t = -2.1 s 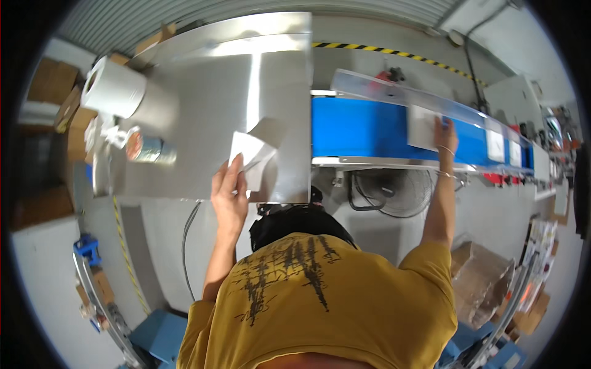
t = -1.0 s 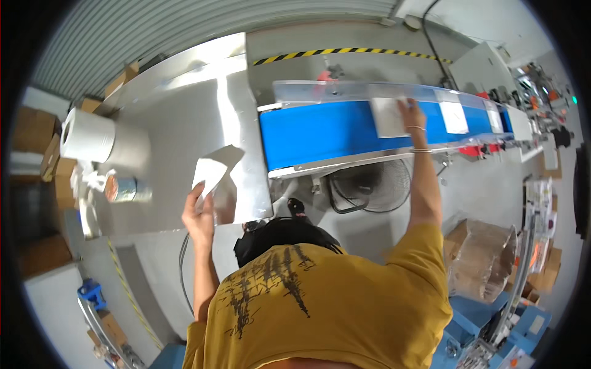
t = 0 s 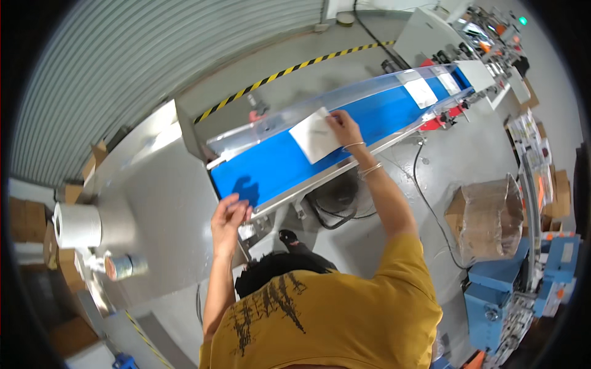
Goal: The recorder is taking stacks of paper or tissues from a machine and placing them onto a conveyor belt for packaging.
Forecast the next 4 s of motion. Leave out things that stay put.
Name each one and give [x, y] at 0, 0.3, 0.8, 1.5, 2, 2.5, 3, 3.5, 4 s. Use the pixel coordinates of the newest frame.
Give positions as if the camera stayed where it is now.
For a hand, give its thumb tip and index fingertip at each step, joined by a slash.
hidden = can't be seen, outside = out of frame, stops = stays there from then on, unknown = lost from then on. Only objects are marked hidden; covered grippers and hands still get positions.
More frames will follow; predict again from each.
white folded tissue bundle: [316, 136] [372, 115] [419, 107] hidden hidden hidden hidden hidden hidden
left hand: [242, 208]/[238, 198] [231, 228]/[228, 222] [247, 233]/[248, 225] [309, 319]/[315, 314] outside outside outside outside outside
right hand: [327, 118]/[331, 115] [378, 100]/[390, 94] [344, 227]/[356, 224] [269, 345]/[274, 344] outside outside outside outside outside

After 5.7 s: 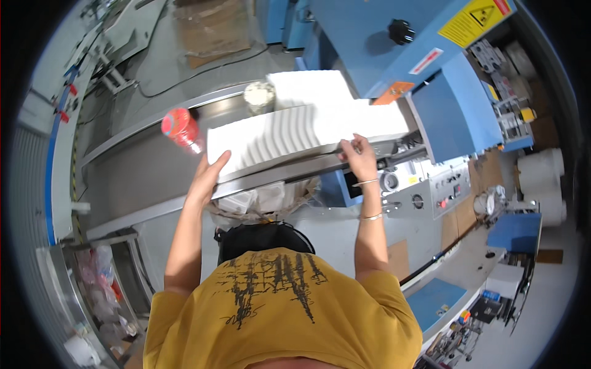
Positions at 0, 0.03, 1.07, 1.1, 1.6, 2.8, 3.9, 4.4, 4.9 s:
red can: [183, 130] [183, 130] [183, 130] [183, 130] [178, 120] [333, 130] [333, 130] hidden hidden
long stack of white tissues: [275, 137] [275, 137] [180, 157] [180, 155] [189, 151] [195, 149] [159, 166] [59, 241] [60, 294]
left hand: [229, 153]/[220, 147] [230, 152]/[221, 146] [149, 178]/[149, 170] [148, 178]/[147, 170] [161, 175]/[156, 166] [153, 172]/[150, 167] [131, 186]/[131, 170] [66, 258]/[56, 248] [73, 306]/[82, 305]
right hand: [341, 141]/[351, 136] [342, 139]/[353, 136] [229, 154]/[248, 132] [228, 150]/[246, 128] [173, 130]/[184, 107] [269, 113]/[273, 127] [188, 152]/[207, 134] [69, 211]/[69, 190] [53, 265]/[61, 259]

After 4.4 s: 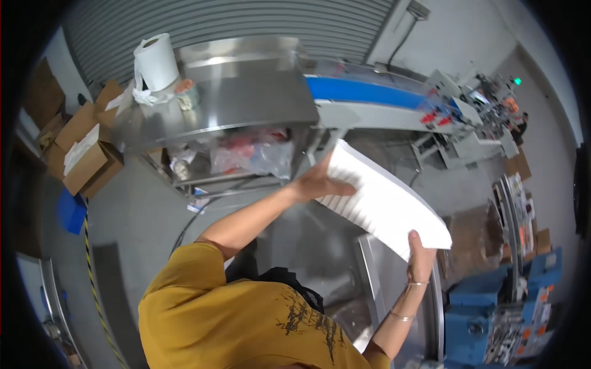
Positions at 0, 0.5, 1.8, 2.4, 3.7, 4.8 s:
long stack of white tissues: [386, 201] [253, 99] [246, 91] [251, 84] [249, 81] [245, 79]
white folded tissue bundle: hidden hidden hidden hidden [325, 21] [387, 32]
left hand: [353, 194]/[352, 149] [225, 100]/[221, 112] [293, 106]/[295, 104] [295, 99]/[286, 79] [289, 98]/[291, 87] [285, 95]/[284, 85]
right hand: [411, 231]/[423, 220] [282, 75]/[283, 90] [283, 71]/[275, 60] [295, 95]/[289, 93] stops

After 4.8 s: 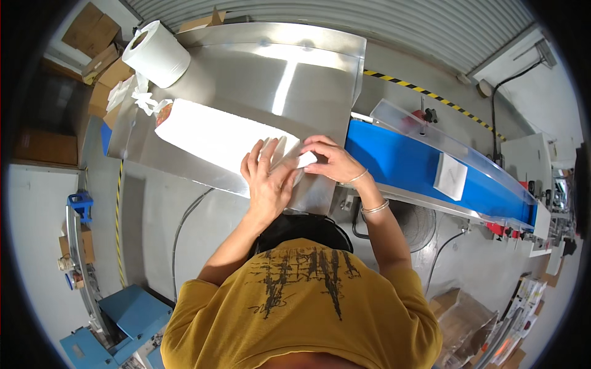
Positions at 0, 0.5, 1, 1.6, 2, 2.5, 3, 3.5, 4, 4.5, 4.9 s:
long stack of white tissues: [227, 137] [226, 139] [224, 135] [217, 136] [214, 135] [216, 133] [209, 133] stops
white folded tissue bundle: [306, 161] [411, 163] [498, 202] [498, 202] [498, 202] [498, 202] hidden hidden hidden hidden hidden
white folded tissue bundle: hidden hidden [365, 149] [504, 204] [504, 204] [504, 204] [504, 204] [504, 204] hidden hidden hidden
white folded tissue bundle: hidden hidden hidden [326, 151] [483, 195] [483, 195] [483, 195] [483, 195] [483, 195] hidden hidden
white folded tissue bundle: hidden hidden hidden hidden [203, 154] [382, 150] [490, 199] stops
white folded tissue bundle: hidden hidden hidden hidden hidden hidden [280, 153] [482, 190] stops
white folded tissue bundle: hidden hidden hidden hidden hidden hidden hidden [189, 149] [361, 144] [386, 153] [386, 153]
white folded tissue bundle: hidden hidden hidden hidden hidden hidden hidden hidden hidden [177, 138] [370, 144]
left hand: [286, 170]/[289, 154] [276, 167]/[282, 153] [270, 161]/[273, 146] [261, 160]/[262, 144] [263, 164]/[267, 152] [256, 158]/[260, 147] [251, 155]/[250, 139] [253, 163]/[261, 150] [243, 151]/[243, 136] [249, 159]/[252, 147] [236, 150]/[237, 136]
right hand: [310, 167]/[308, 146] [396, 152]/[413, 142] [380, 149]/[392, 147] [354, 146]/[359, 140] [324, 156]/[331, 129] [391, 149]/[407, 141] [318, 147]/[321, 135] [304, 161]/[304, 131] [386, 140]/[393, 144] [277, 154]/[275, 136] [393, 140]/[402, 144]

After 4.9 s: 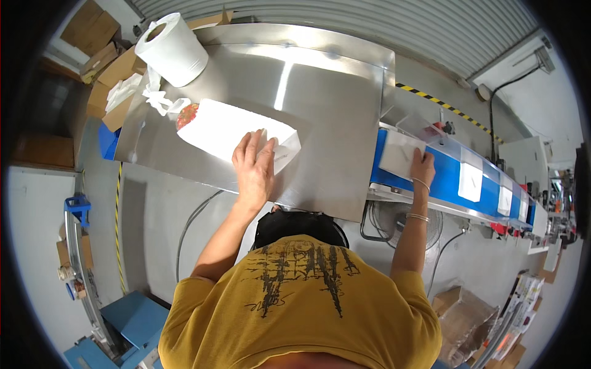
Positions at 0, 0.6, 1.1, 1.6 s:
white folded tissue bundle: [402, 154] [493, 192] stops
white folded tissue bundle: hidden [341, 155] [429, 167] [429, 167]
white folded tissue bundle: hidden hidden [289, 150] [403, 156]
left hand: [269, 156]/[271, 142] [259, 155]/[263, 140] [268, 161]/[274, 149] [254, 153]/[258, 139]
right hand: [411, 148]/[419, 151] [359, 147]/[359, 149] [304, 158]/[302, 134] [415, 149]/[426, 150]

